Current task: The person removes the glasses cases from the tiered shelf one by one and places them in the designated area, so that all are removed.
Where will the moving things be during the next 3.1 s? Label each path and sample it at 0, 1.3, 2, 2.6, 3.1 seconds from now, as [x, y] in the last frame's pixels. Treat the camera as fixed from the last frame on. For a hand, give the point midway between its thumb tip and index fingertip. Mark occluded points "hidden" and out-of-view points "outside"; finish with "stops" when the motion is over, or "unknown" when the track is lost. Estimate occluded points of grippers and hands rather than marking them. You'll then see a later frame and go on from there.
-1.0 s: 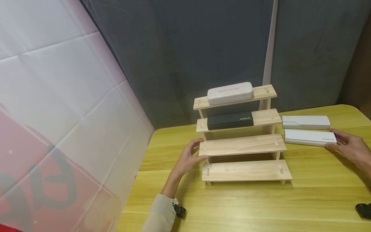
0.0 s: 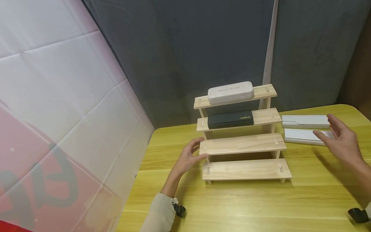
left hand: [198, 145] [192, 130] [195, 126] [195, 122] [196, 122]
right hand: [312, 121] [265, 125] [260, 123] [250, 121] [244, 117]

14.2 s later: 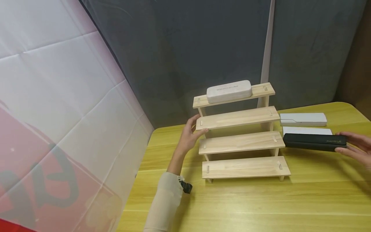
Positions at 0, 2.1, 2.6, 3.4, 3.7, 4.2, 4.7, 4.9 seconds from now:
black glasses case: [315, 142] [313, 150] [312, 150] [312, 147] [311, 144] [311, 141] [311, 139] [311, 137]
white glasses case with dark logo: [308, 131] [308, 131] [308, 131] [307, 133] [306, 131] [305, 127] [304, 125] [304, 124]
right hand: [327, 139] [319, 147] [324, 147] [322, 144] [321, 141] [319, 138] [319, 134] [320, 132]

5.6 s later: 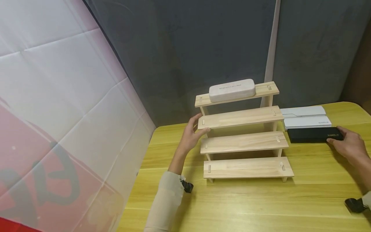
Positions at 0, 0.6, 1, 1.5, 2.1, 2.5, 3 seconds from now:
left hand: [197, 121] [197, 120] [197, 121] [197, 121] [197, 120] [196, 119] [189, 109]
right hand: [326, 131] [325, 131] [323, 131] [325, 131] [325, 128] [316, 113] [284, 99]

